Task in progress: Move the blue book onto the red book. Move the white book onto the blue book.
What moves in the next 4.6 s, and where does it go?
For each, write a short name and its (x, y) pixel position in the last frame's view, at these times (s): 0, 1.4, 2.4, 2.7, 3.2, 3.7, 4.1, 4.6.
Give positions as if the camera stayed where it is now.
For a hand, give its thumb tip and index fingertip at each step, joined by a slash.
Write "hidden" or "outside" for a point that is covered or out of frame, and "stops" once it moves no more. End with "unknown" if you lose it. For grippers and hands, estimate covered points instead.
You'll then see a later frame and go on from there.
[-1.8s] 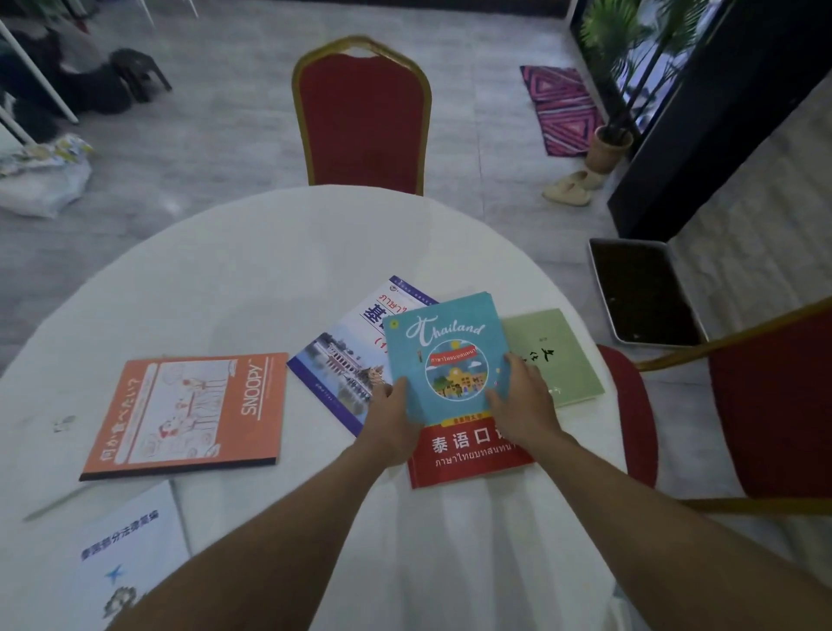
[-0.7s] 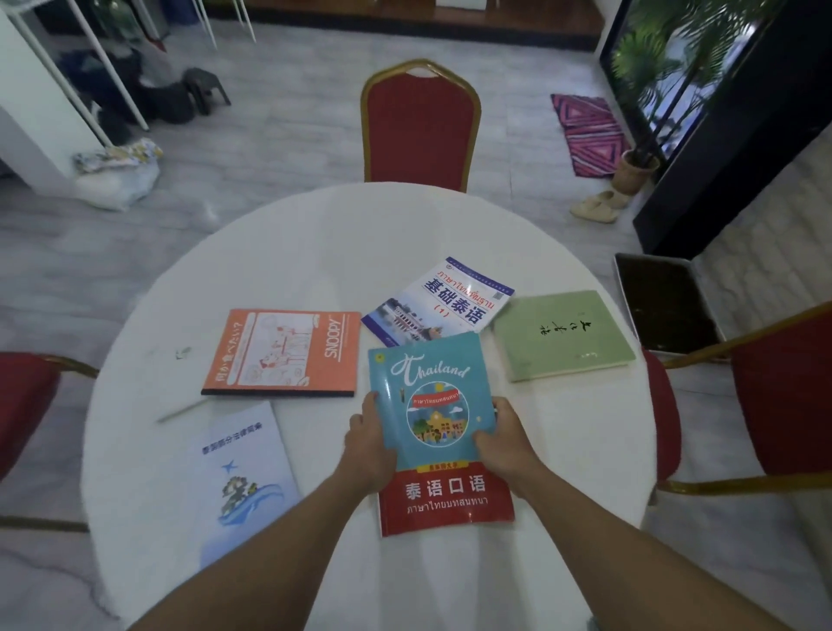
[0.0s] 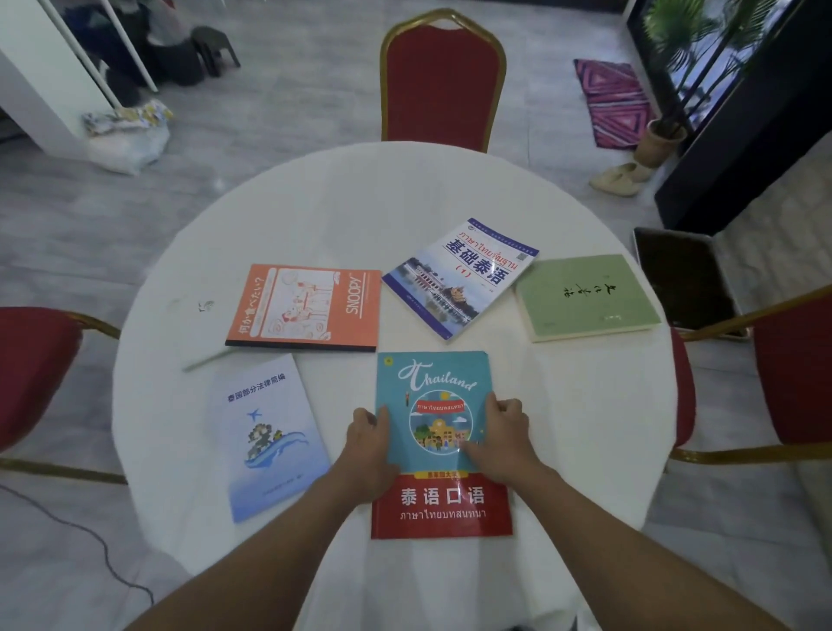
teal and red Thailand book: (439, 442) (439, 500) (439, 500) (439, 500) (439, 500) hidden hidden hidden
white and dark blue Thai textbook: (460, 278) (460, 278) (452, 288) (443, 346) (448, 444) stops
left hand: (400, 464)/(382, 405) (426, 316)/(406, 290) (406, 303)/(402, 283) (398, 358)/(392, 340) (410, 482)/(394, 458) (400, 457)/(378, 416) (401, 461)/(382, 424) (362, 385)/(336, 372)
right hand: (455, 441)/(482, 403) (471, 316)/(491, 304) (481, 314)/(486, 292) (484, 362)/(479, 333) (499, 444)/(500, 414) (474, 447)/(491, 423) (471, 448)/(491, 423) (447, 367)/(477, 338)

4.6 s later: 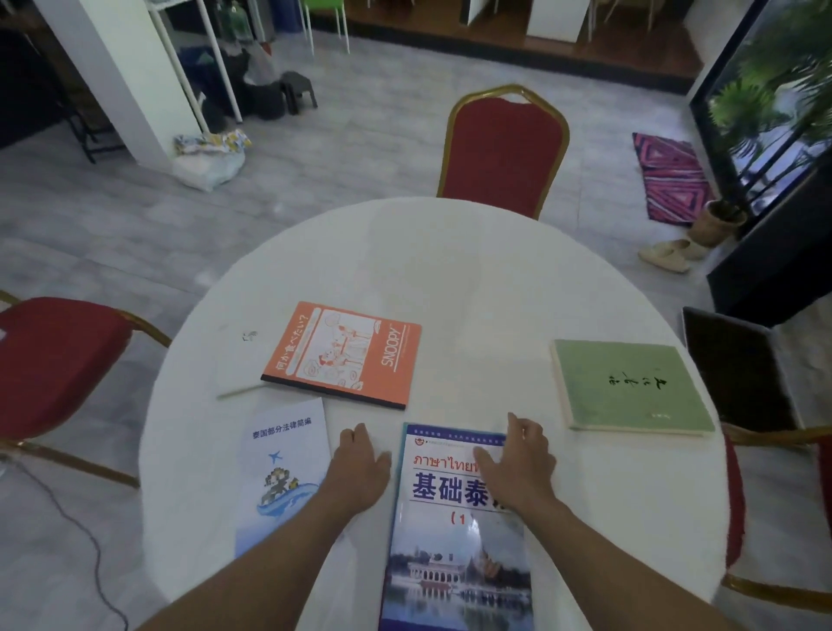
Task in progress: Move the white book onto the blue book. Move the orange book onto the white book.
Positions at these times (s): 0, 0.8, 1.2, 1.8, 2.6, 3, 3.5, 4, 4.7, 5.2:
orange Snoopy notebook: (345, 353) (340, 339) (361, 342) (436, 401) (463, 534) (461, 535) (460, 534) (459, 534) (457, 502) (457, 506)
left hand: (387, 447)/(363, 426) (353, 384)/(327, 377) (349, 385)/(338, 368) (389, 412)/(389, 400) (424, 537)/(402, 491) (423, 533)/(405, 491) (421, 532)/(408, 492) (421, 532)/(405, 493) (419, 501)/(404, 461) (420, 508)/(404, 468)
right hand: (477, 442)/(511, 414) (381, 346)/(399, 313) (409, 344)/(416, 327) (473, 413)/(485, 394) (495, 525)/(521, 467) (499, 530)/(514, 474) (499, 530)/(510, 487) (496, 528)/(506, 500) (493, 503)/(499, 471) (489, 507)/(498, 472)

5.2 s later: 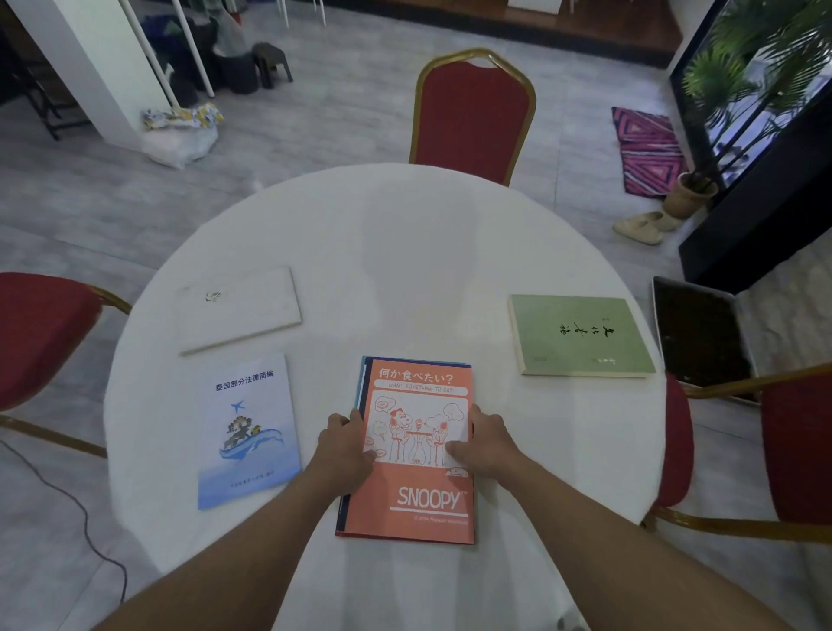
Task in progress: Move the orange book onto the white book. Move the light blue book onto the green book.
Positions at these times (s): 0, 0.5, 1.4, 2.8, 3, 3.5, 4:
orange Snoopy notebook: (413, 448) (417, 426) stops
light blue booklet: (247, 431) (247, 431) (266, 434) (239, 383) (273, 338) (388, 327) (423, 338)
plain white book: (238, 308) (238, 308) (238, 308) (257, 239) (333, 219) (542, 295) (568, 315)
left hand: (376, 448)/(362, 414) (333, 431)/(316, 401) (225, 444)/(202, 439) (184, 358)/(182, 370) (222, 307)/(223, 319) (362, 291)/(358, 305) (411, 298)/(403, 311)
right hand: (441, 446)/(453, 417) (431, 406)/(450, 378) (285, 419)/(295, 398) (304, 250)/(306, 251) (377, 232)/(375, 241) (574, 330)/(564, 338) (537, 338)/(592, 325)

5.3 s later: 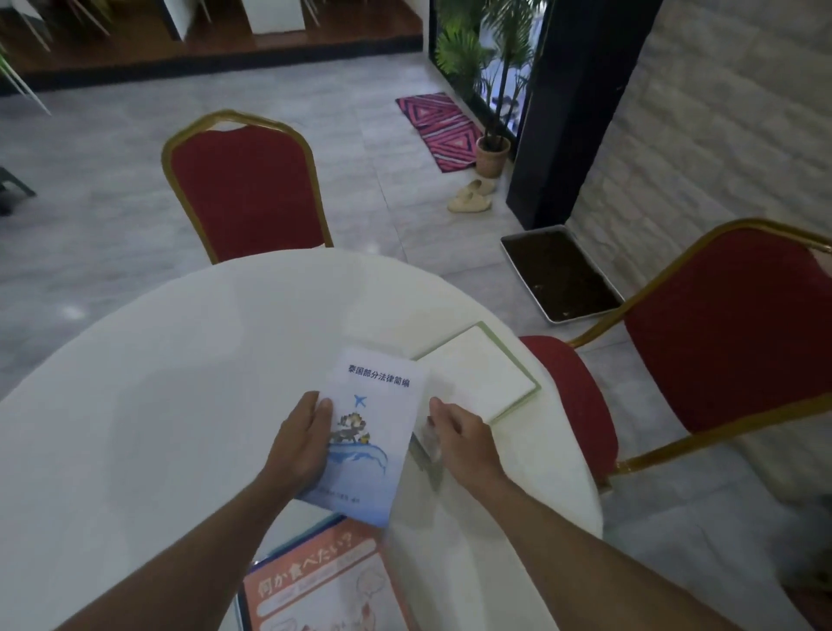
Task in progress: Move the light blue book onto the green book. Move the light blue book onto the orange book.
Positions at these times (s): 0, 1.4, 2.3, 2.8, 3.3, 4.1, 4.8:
orange Snoopy notebook: (328, 596) (328, 596) (328, 596) (328, 596) (328, 596) (328, 596) outside
light blue booklet: (363, 435) (329, 433) (464, 391) (458, 392) (456, 410) (457, 418) (457, 418)
green book: (511, 364) (511, 364) (511, 364) (504, 357) (456, 343) (458, 351) (458, 351)
left hand: (325, 400)/(330, 420) (290, 395)/(288, 423) (436, 363)/(428, 351) (425, 367)/(416, 366) (424, 410)/(406, 431) (285, 564)/(259, 578) (281, 625)/outside
right hand: (432, 402)/(429, 431) (416, 426)/(442, 380) (486, 400)/(490, 414) (480, 398)/(497, 410) (488, 393)/(510, 380) (369, 509)/(386, 500) (352, 620)/(376, 567)

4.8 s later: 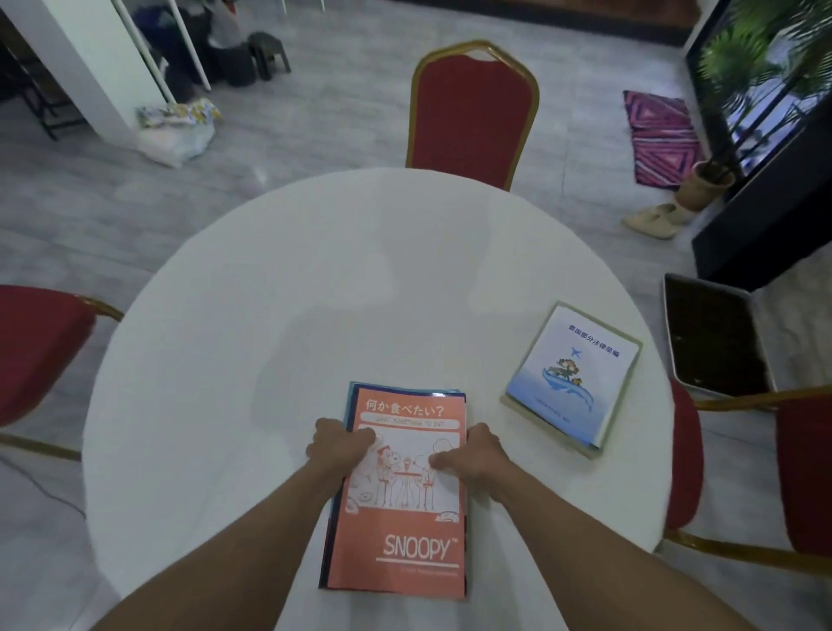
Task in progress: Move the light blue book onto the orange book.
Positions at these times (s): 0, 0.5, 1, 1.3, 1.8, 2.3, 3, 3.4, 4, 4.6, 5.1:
teal and red Thailand book: hidden (397, 340) (389, 324) (389, 313) (394, 313) (395, 320) (379, 397) (372, 412) (396, 407) stops
white and dark blue Thai textbook: hidden (400, 343) (393, 330) (394, 322) (395, 323) (396, 331) hidden hidden hidden hidden hidden
orange Snoopy notebook: (402, 487) (398, 443) (393, 395) (393, 390) (397, 382) (400, 389) (375, 495) (372, 509) (410, 499) stops
left hand: (377, 432)/(350, 434) (358, 376)/(351, 367) (348, 370)/(342, 346) (354, 369)/(345, 342) (353, 372)/(341, 347) (356, 381)/(344, 356) (332, 468)/(321, 455) (333, 473)/(311, 456) (457, 398)/(435, 371) (547, 369)/(515, 363) (544, 379)/(524, 370)
right hand: (424, 462)/(449, 445) (429, 398)/(462, 367) (423, 370)/(435, 346) (426, 378)/(436, 358) (429, 375)/(438, 352) (432, 384)/(440, 360) (403, 467)/(408, 458) (406, 478)/(433, 484) (544, 392)/(554, 396) (584, 375)/(603, 400) (584, 384)/(614, 389)

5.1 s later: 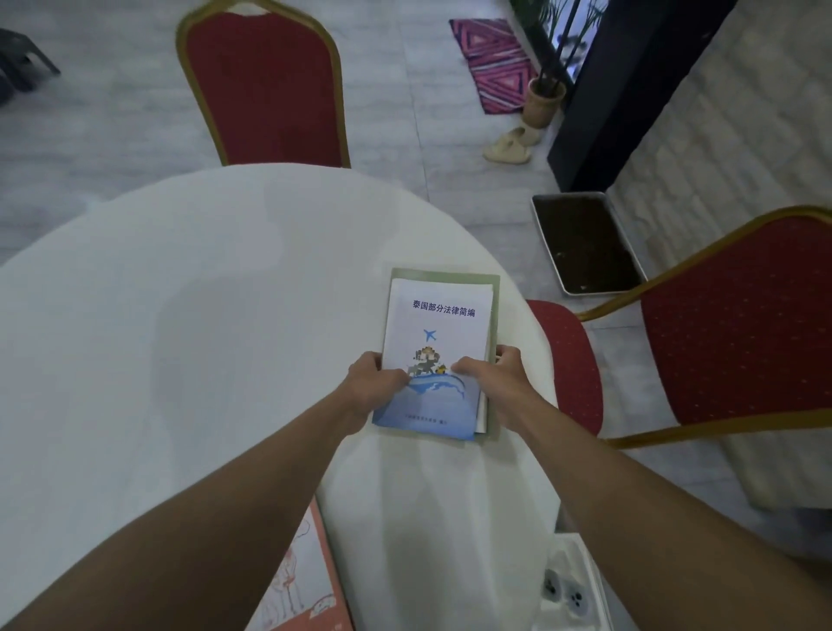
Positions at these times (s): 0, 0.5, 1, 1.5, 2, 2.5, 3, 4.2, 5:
teal and red Thailand book: (188, 530) (188, 530) (188, 530) (188, 530) (188, 530) (188, 530) (188, 530) (169, 530) (151, 324)
orange Snoopy notebook: (303, 583) (303, 583) (303, 583) (303, 583) (303, 583) (303, 583) (303, 583) (247, 618) (219, 420)
light blue booklet: (434, 358) (417, 372) (417, 402) (416, 413) (416, 414) (418, 424) (424, 462) (436, 442) (436, 442)
plain white book: (482, 410) (424, 308) (420, 361) (419, 378) (420, 382) (479, 415) hidden hidden hidden
green book: (447, 277) (425, 292) (421, 340) (420, 355) (421, 358) (418, 327) (417, 376) (409, 375) (409, 375)
left hand: (409, 377)/(393, 369) (379, 386)/(363, 353) (375, 404)/(372, 362) (375, 419)/(374, 375) (376, 423)/(380, 378) (378, 422)/(363, 420) (388, 460)/(365, 454) (208, 590)/(190, 595) (184, 405)/(174, 404)
right hand: (451, 365)/(486, 355) (448, 386)/(461, 348) (454, 402)/(461, 366) (452, 418)/(458, 375) (447, 422)/(457, 383) (453, 420)/(460, 401) (455, 451)/(476, 443) (286, 555)/(303, 525) (267, 375)/(264, 354)

